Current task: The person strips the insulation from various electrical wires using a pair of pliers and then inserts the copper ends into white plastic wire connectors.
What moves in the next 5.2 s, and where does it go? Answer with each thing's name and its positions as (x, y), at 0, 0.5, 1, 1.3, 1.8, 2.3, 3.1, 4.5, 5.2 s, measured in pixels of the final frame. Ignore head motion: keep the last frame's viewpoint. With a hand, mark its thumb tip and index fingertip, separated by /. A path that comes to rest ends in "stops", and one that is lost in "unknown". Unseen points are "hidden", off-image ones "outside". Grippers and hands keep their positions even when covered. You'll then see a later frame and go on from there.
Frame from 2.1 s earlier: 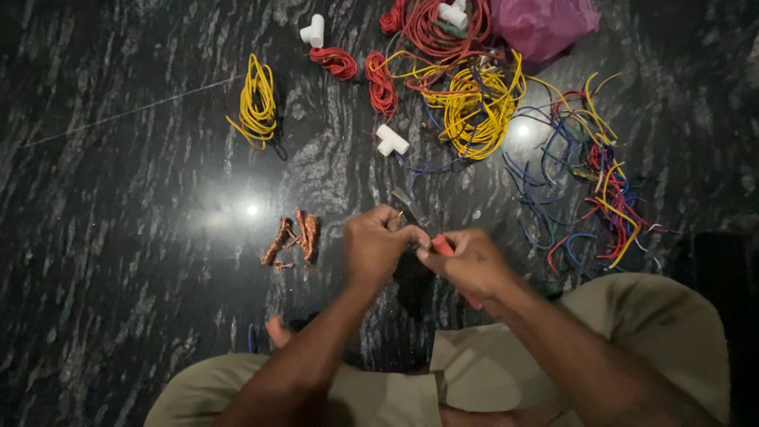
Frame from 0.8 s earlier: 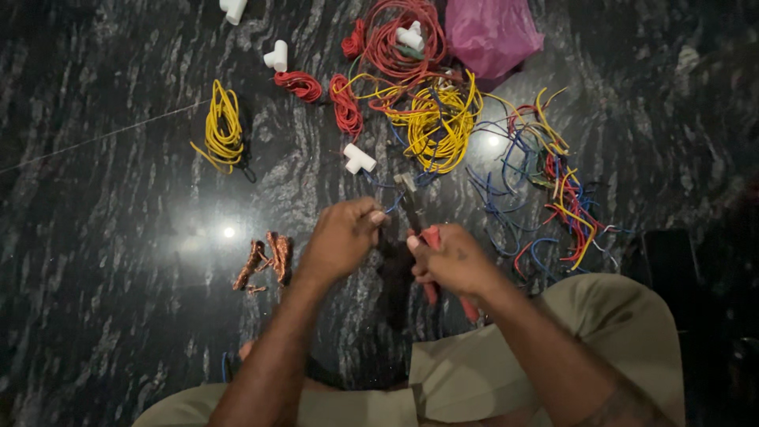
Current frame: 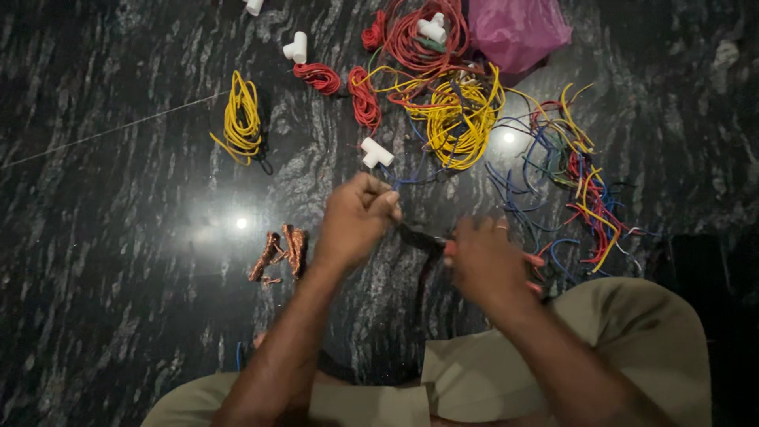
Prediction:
red-handled pliers: (453, 248) (440, 253) (440, 253) (440, 253) (440, 253) (440, 253) (442, 249) (420, 221) (422, 218)
short blue wire with copper core: (394, 190) (409, 204) (419, 231) (403, 201) (405, 201) (405, 200) (372, 164) (379, 179) (380, 177)
left hand: (396, 194)/(393, 196) (408, 211)/(399, 214) (397, 214)/(398, 211) (387, 197)/(384, 193) (385, 197)/(382, 194) (393, 204)/(388, 197) (365, 175)/(366, 175) (387, 189)/(383, 189) (385, 186)/(380, 194)
right hand: (448, 260)/(465, 230) (438, 213)/(419, 195) (425, 235)/(425, 251) (430, 233)/(432, 190) (436, 215)/(431, 201) (441, 205)/(436, 196) (444, 263)/(457, 237) (417, 241)/(430, 240) (427, 242)/(436, 239)

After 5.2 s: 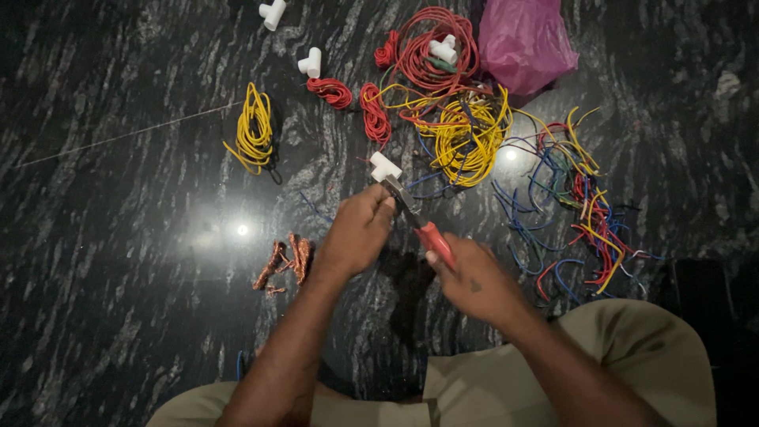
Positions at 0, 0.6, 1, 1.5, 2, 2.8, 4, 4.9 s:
red-handled pliers: (429, 235) (441, 240) (436, 246) (463, 242) (457, 232) (449, 227) (441, 236) (469, 228)
short blue wire with copper core: (387, 192) (385, 204) (401, 209) (409, 213) (391, 170) (407, 192) (398, 201) (441, 210)
left hand: (391, 201)/(385, 208) (425, 234)/(386, 230) (419, 221)/(393, 230) (440, 211)/(400, 228) (385, 182)/(401, 177) (408, 206)/(405, 211) (426, 219)/(390, 226) (449, 220)/(425, 241)
right hand: (431, 258)/(440, 255) (443, 268)/(459, 269) (432, 265)/(431, 285) (464, 223)/(455, 228) (466, 242)/(454, 246) (448, 245)/(443, 242) (436, 259)/(439, 258) (448, 238)/(445, 237)

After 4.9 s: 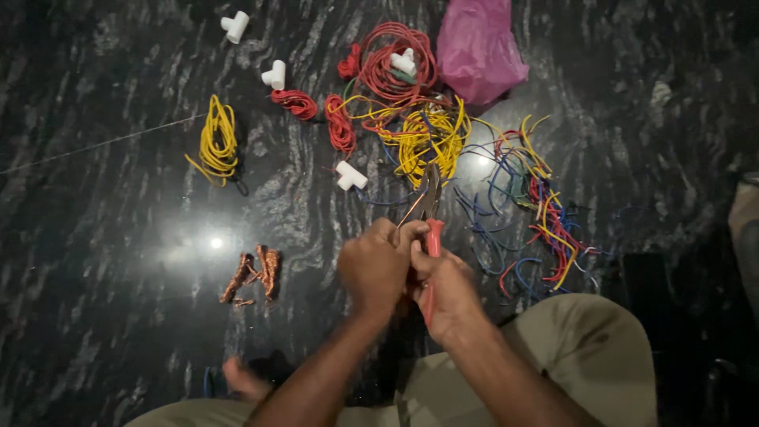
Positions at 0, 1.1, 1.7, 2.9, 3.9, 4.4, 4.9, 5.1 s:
red-handled pliers: (433, 234) (528, 192) (490, 199) (428, 250) (428, 250) (430, 251) (420, 245) (404, 250)
short blue wire with copper core: (406, 217) (449, 293) (387, 197) (337, 220) (334, 229) (351, 208) (356, 197) (355, 202)
left hand: (413, 227)/(392, 248) (444, 284)/(428, 314) (376, 209)/(392, 231) (326, 191)/(330, 196) (319, 188)/(324, 191) (347, 201)/(350, 200) (353, 208)/(354, 204) (357, 210)/(356, 206)
right hand: (414, 244)/(411, 243) (533, 176)/(533, 184) (470, 208)/(464, 199) (376, 257)/(359, 268) (373, 291)/(366, 300) (429, 270)/(440, 245) (418, 258)/(413, 261) (404, 266)/(396, 265)

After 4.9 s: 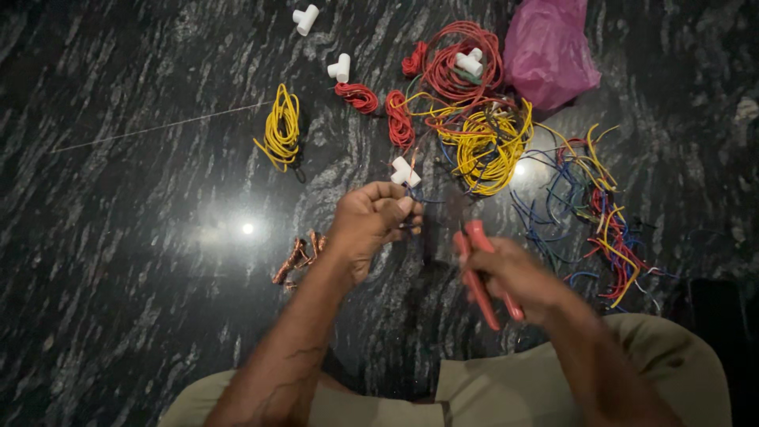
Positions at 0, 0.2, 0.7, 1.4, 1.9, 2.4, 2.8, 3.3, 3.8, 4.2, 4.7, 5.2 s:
red-handled pliers: (472, 243) (458, 247) (453, 247) (444, 255) (452, 266) (444, 269) (444, 269) (440, 268) (438, 252) (439, 246) stops
short blue wire with copper core: (409, 190) (408, 194) (407, 198) (403, 202) (355, 176) (384, 185) (386, 186) (385, 180) (392, 180) (397, 180) stops
left hand: (406, 200)/(406, 196) (410, 203)/(408, 199) (413, 212)/(407, 207) (410, 213)/(413, 214) (358, 182)/(362, 182) (387, 192)/(389, 193) (389, 190)/(391, 185) (381, 181)/(388, 182) (385, 184)/(395, 190) (390, 190)/(396, 194) stops
right hand: (465, 256)/(459, 259) (453, 263)/(443, 262) (447, 261)/(442, 247) (435, 274)/(420, 254) (446, 291)/(463, 263) (478, 231)/(490, 208) (473, 229)/(479, 213) (430, 311)/(457, 269) (438, 271)/(430, 277) (436, 267)/(434, 262) (437, 264)/(443, 259) (438, 268)/(447, 262)

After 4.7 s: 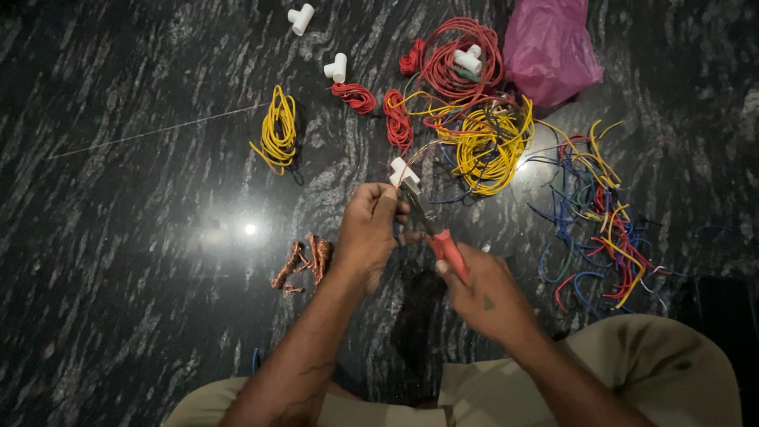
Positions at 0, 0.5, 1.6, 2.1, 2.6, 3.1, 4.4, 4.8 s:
red-handled pliers: (442, 244) (441, 243) (442, 244) (440, 244) (437, 248) (441, 248) (599, 165) (550, 234)
short blue wire with copper core: (398, 181) (398, 183) (399, 181) (400, 183) (393, 188) (400, 191) (431, 186) (371, 172)
left hand: (393, 189)/(400, 195) (392, 190)/(399, 195) (392, 190)/(401, 195) (392, 190)/(400, 196) (387, 189)/(398, 197) (398, 195)/(406, 202) (431, 203)/(427, 231) (378, 182)/(391, 182)
right hand: (440, 265)/(445, 260) (441, 269)/(450, 262) (441, 268)/(447, 262) (439, 267)/(450, 266) (435, 268)/(436, 258) (440, 273)/(435, 250) (572, 165)/(559, 175) (560, 260)/(555, 264)

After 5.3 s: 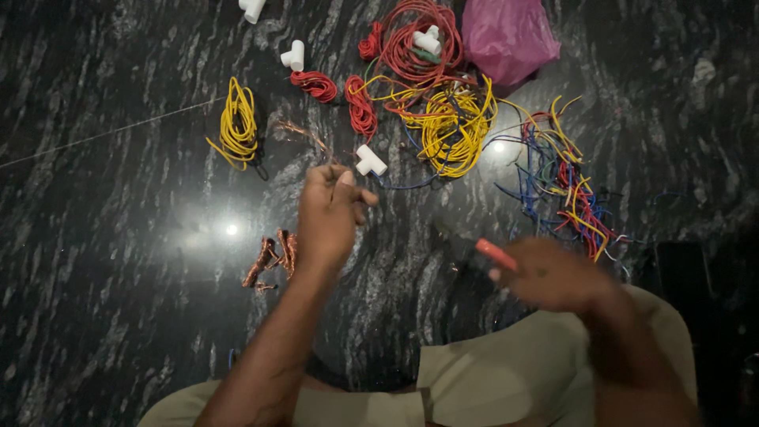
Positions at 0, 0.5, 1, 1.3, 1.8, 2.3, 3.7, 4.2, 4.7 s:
red-handled pliers: (489, 249) (429, 264) (453, 266) (438, 228) (430, 221) stops
short blue wire with copper core: (337, 164) (357, 168) (362, 169) (372, 172) (375, 173) (375, 174) (382, 178) stops
left hand: (347, 171)/(350, 172) (363, 176)/(363, 174) (369, 181)/(370, 178) (377, 186)/(378, 185) (383, 188)/(382, 188) (383, 188)/(383, 189) (388, 191)/(385, 190) (385, 185)/(386, 184) (391, 186)/(390, 186)
right hand: (495, 278)/(508, 270) (429, 291)/(442, 286) (462, 293)/(467, 286) (435, 256)/(430, 234) (431, 249)/(425, 220) (430, 245)/(425, 212) (425, 242)/(420, 221) (422, 242)/(424, 230) (425, 241)/(421, 239)

